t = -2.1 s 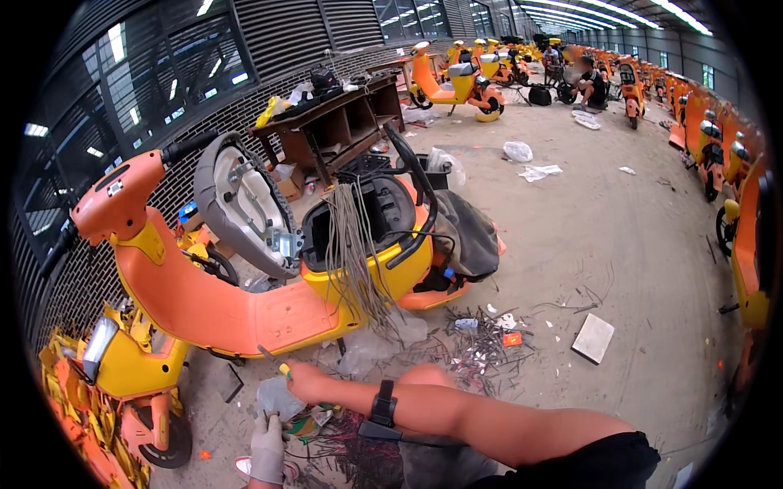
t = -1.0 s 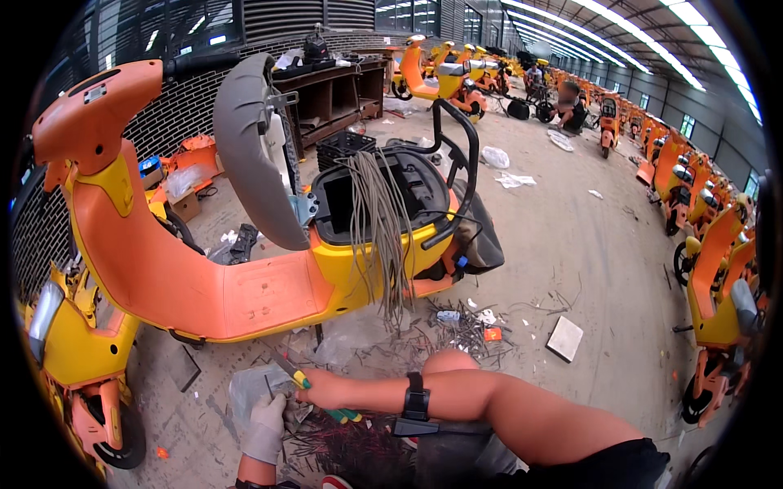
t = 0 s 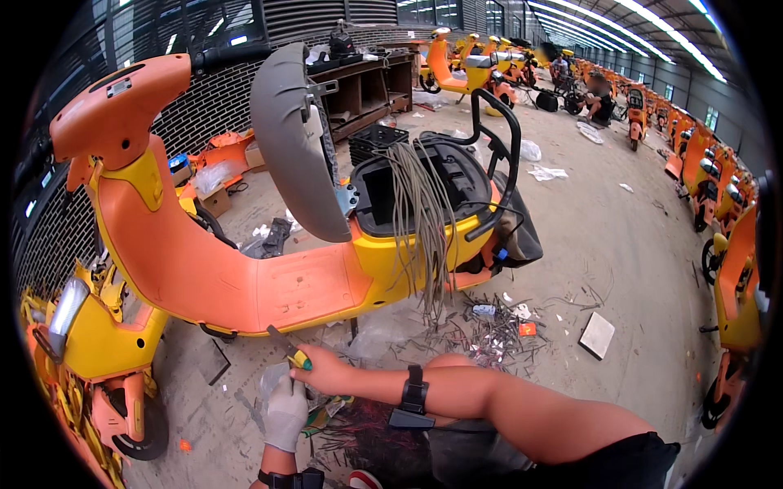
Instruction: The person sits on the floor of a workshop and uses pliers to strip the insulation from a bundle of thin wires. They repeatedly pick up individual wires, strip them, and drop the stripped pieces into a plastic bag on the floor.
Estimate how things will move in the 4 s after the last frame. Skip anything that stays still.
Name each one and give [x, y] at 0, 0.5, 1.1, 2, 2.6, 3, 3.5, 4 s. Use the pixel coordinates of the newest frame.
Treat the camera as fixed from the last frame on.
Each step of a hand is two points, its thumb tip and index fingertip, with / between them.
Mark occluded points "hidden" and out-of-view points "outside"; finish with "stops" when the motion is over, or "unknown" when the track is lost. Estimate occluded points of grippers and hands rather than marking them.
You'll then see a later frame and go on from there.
green and yellow handled pliers: [300, 358] [315, 342] [318, 345] [320, 335] [330, 337] [327, 367] stops
short thin gray wire: [292, 384] [303, 373] [308, 367] [306, 355] [282, 348] [288, 344] [290, 355] [282, 339]
left hand: [296, 379]/[296, 384] [309, 378]/[309, 378] [312, 377]/[320, 378] [310, 367]/[320, 369] [285, 369]/[296, 368] [289, 364]/[299, 367] [294, 361]/[302, 366] [282, 360]/[290, 364]
right hand: [289, 369]/[295, 354] [303, 354]/[304, 344] [305, 359]/[307, 350] [306, 346]/[305, 341] [318, 354]/[314, 346] [327, 388]/[317, 362] [328, 380]/[313, 353] [336, 380]/[321, 351]

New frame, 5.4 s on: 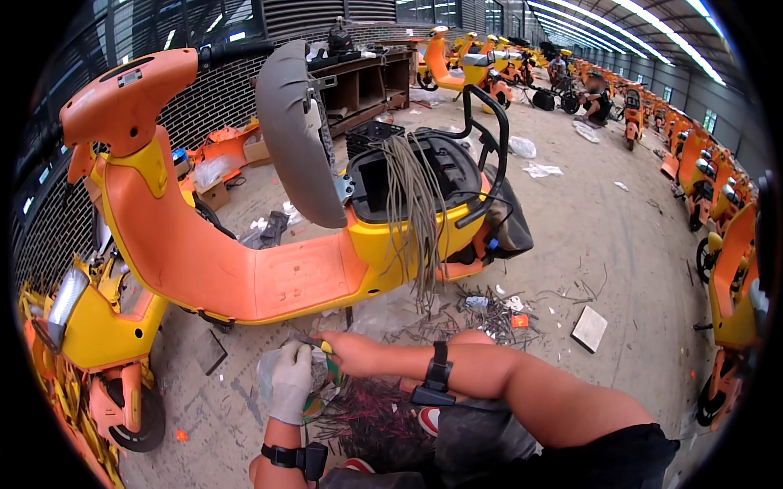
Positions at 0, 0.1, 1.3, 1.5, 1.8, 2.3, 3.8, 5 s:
green and yellow handled pliers: [325, 347] [325, 346] [325, 349] [324, 349] [325, 348] [316, 329] [389, 409] [421, 426]
short thin gray wire: [297, 348] [297, 349] [298, 348] [297, 348] [298, 347] [296, 321] hidden [397, 428]
left hand: [303, 348]/[307, 352] [301, 347]/[305, 351] [303, 350]/[305, 354] [303, 351]/[305, 354] [302, 349]/[306, 354] [284, 343]/[301, 351] [363, 422]/[379, 414] [405, 425]/[408, 438]
right hand: [333, 357]/[316, 334] [332, 357]/[317, 334] [331, 361]/[317, 339] [332, 362]/[317, 339] [329, 362]/[320, 341] [317, 340]/[322, 328] [399, 418]/[393, 407] [438, 437]/[429, 427]

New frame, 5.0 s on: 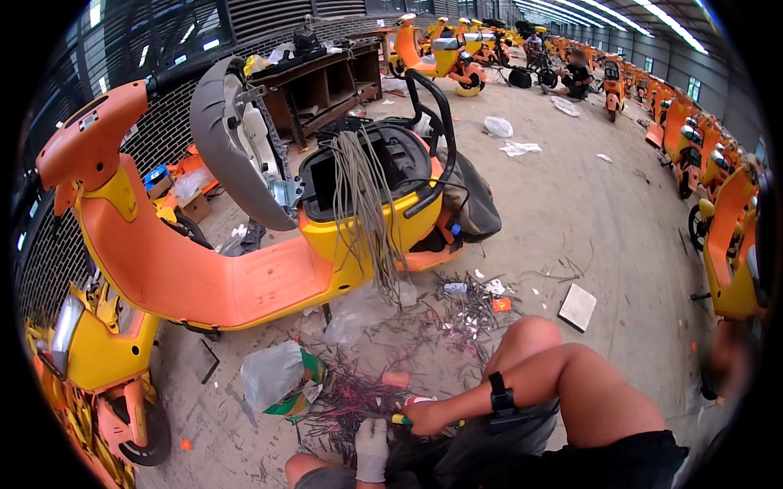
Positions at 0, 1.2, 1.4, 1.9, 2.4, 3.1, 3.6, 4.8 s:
green and yellow handled pliers: [399, 419] [384, 411] stops
short thin gray wire: [373, 422] [359, 419] [360, 418] [363, 417] [356, 416] stops
left hand: [380, 419]/[386, 431] [365, 419]/[372, 427] [365, 418]/[372, 426] [368, 417]/[377, 423] [362, 415]/[368, 417] stops
right hand: [415, 430]/[408, 420] [389, 420]/[388, 409] [389, 418]/[388, 407] [393, 417]/[394, 408] [394, 415]/[390, 406] [396, 416]/[376, 405] [394, 420]/[380, 408] [385, 421]/[387, 410]

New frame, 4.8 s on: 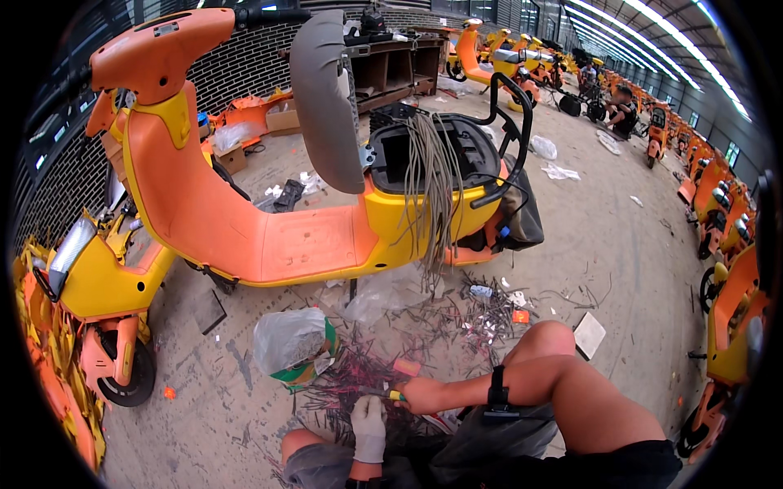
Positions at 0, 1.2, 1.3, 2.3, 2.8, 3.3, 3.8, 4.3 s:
green and yellow handled pliers: [395, 395] [396, 382] [398, 381] [358, 384] [363, 398] [369, 396] [368, 394] [372, 376]
short thin gray wire: [368, 399] [362, 398] [363, 398] hidden hidden [352, 413] [355, 410] [356, 399]
left hand: [375, 398]/[381, 404] [355, 395]/[361, 395] [356, 395]/[362, 394] [346, 402]/[353, 402] [358, 402]/[366, 404] [350, 415]/[365, 424] [354, 416]/[364, 425] [361, 401]/[372, 407]
right hand: [397, 405]/[400, 396] [387, 397]/[387, 380] [385, 393]/[388, 380] [346, 395]/[343, 385] [367, 406]/[349, 398] [357, 414]/[348, 408] [359, 414]/[352, 404] [353, 396]/[360, 387]

